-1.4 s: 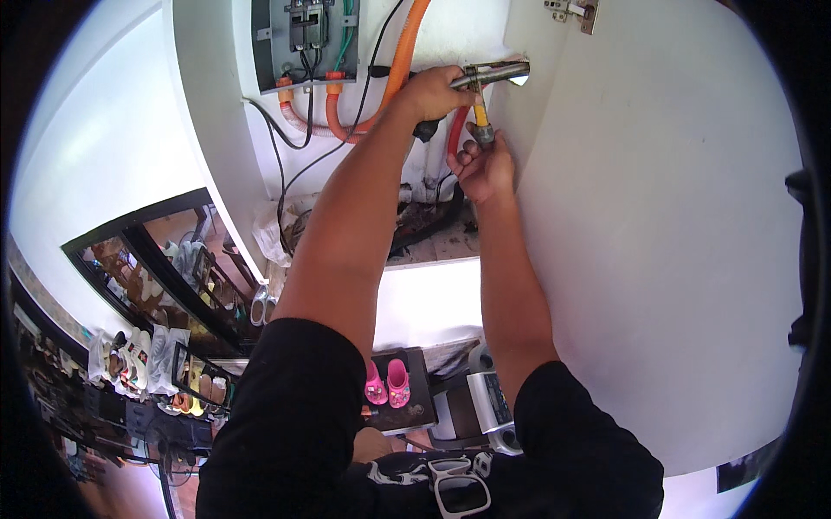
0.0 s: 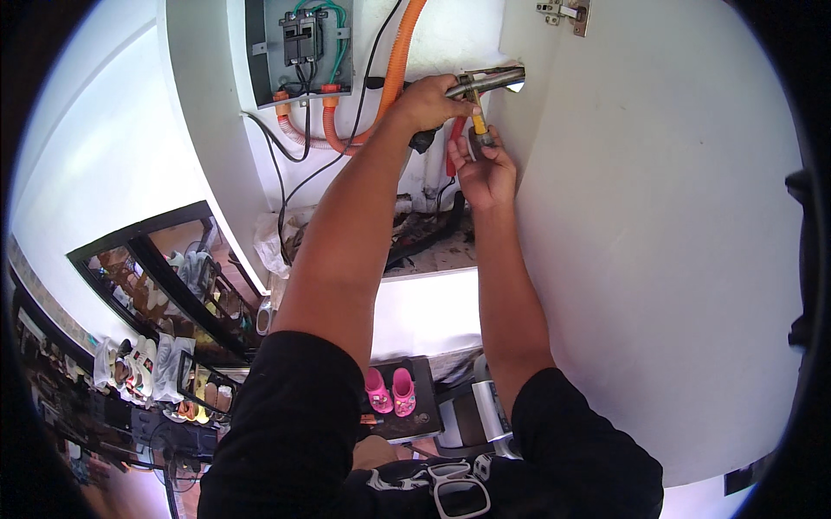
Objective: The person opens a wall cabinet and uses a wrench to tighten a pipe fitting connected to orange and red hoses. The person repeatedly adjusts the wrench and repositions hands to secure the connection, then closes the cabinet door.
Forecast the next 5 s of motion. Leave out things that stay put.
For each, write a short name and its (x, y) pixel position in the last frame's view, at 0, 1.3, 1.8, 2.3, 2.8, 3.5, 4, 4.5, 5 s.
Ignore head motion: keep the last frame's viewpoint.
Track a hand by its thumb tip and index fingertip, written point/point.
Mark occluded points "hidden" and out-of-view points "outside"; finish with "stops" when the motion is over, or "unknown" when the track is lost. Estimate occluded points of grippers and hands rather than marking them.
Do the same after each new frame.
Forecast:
yellow and black hand tool: (479, 127) (477, 123) (464, 190) (460, 222) (461, 229) stops
left hand: (481, 113)/(468, 95) (479, 109)/(459, 98) (466, 109)/(455, 96) (465, 111)/(456, 99) (463, 110)/(455, 101) (473, 98)/(459, 103) (463, 95)/(460, 90) stops
right hand: (503, 138)/(485, 130) (479, 134)/(487, 137) (460, 203)/(471, 199) (442, 242)/(454, 229) (449, 238)/(461, 223) (456, 74)/(482, 91) (457, 52)/(484, 68) (459, 43)/(479, 61) (450, 64)/(467, 69)

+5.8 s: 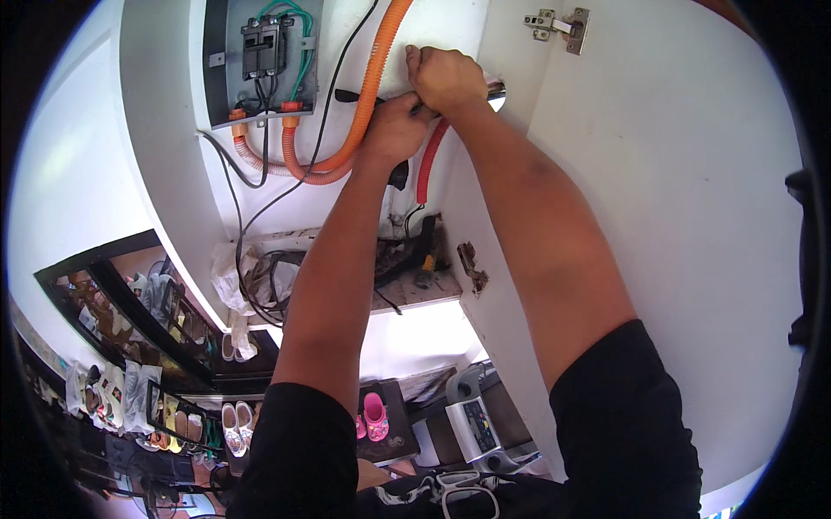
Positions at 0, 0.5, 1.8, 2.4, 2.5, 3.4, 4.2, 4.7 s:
left hand: (431, 108)/(427, 104) (436, 105)/(431, 99) (434, 117)/(432, 121) (425, 112)/(422, 118) (425, 110)/(422, 116) (453, 120)/(433, 111) (431, 83)/(419, 97) (443, 102)/(423, 100)
right hand: (414, 54)/(428, 69) (410, 55)/(427, 69) (401, 74)/(423, 84) (405, 87)/(430, 90) (404, 89)/(428, 94) (409, 305)/(400, 308) (461, 458)/(460, 459) (440, 445)/(441, 444)

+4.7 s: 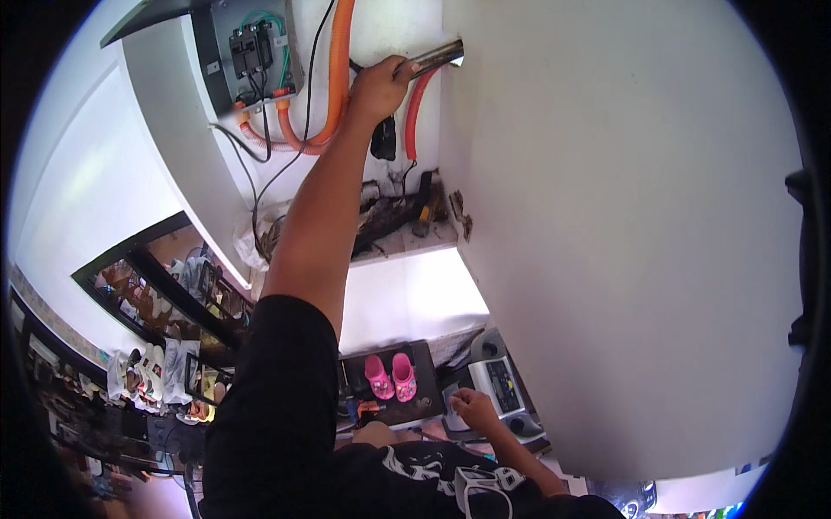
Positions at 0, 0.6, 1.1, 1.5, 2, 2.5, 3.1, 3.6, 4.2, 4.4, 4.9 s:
bundle of metal pipes and cables: (425, 64) (424, 64) (421, 64) (407, 73) (407, 73) (407, 73) (407, 73) (426, 62) (471, 26) (462, 25) (456, 25)
red corrugated hose with black wire: (409, 131) (409, 131) (409, 131) (409, 131) (428, 123) (433, 66) (424, 136) (408, 134) hidden hidden hidden
white cabinet door: (617, 227) (617, 227) (617, 227) (617, 227) (617, 227) (617, 227) (617, 227) (617, 227) (495, 112) (393, 118) (359, 134)
left hand: (418, 66)/(404, 67) (415, 63)/(407, 62) (410, 69)/(403, 66) (339, 224)/(362, 214) (348, 128)/(352, 124) outside (407, 224)/(411, 217) (420, 61)/(414, 52) (391, 64)/(388, 58) (381, 66)/(380, 58) (371, 70)/(373, 62)
right hand: (451, 398)/(453, 398) (495, 446)/(497, 446) (503, 467)/(505, 467) (522, 453)/(524, 452) (521, 440)/(523, 439) (522, 442)/(523, 439) (522, 448)/(522, 449) (511, 446)/(511, 450) (496, 465)/(496, 468) (502, 466)/(497, 472) (720, 438)/(750, 422)

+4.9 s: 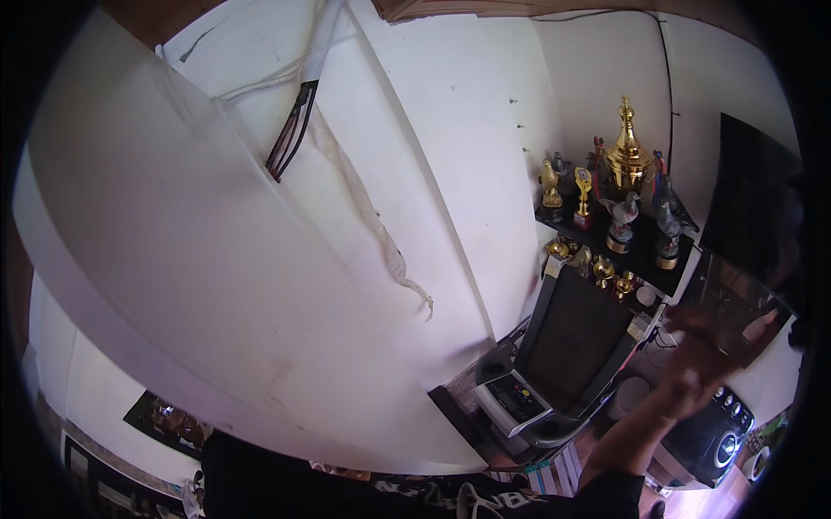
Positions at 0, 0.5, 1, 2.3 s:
bundle of metal pipes and cables: (288, 139) (294, 138) (289, 138) (259, 204)
white cabinet door: (195, 285) (241, 232) (193, 286) (377, 216)
left hand: (249, 209)/(251, 201) (258, 199)/(260, 189) (256, 211)/(253, 202) (296, 236)/(276, 231)
right hand: (687, 377)/(756, 314) (601, 310)/(622, 203) (460, 259)/(453, 193) (446, 439)/(444, 369)

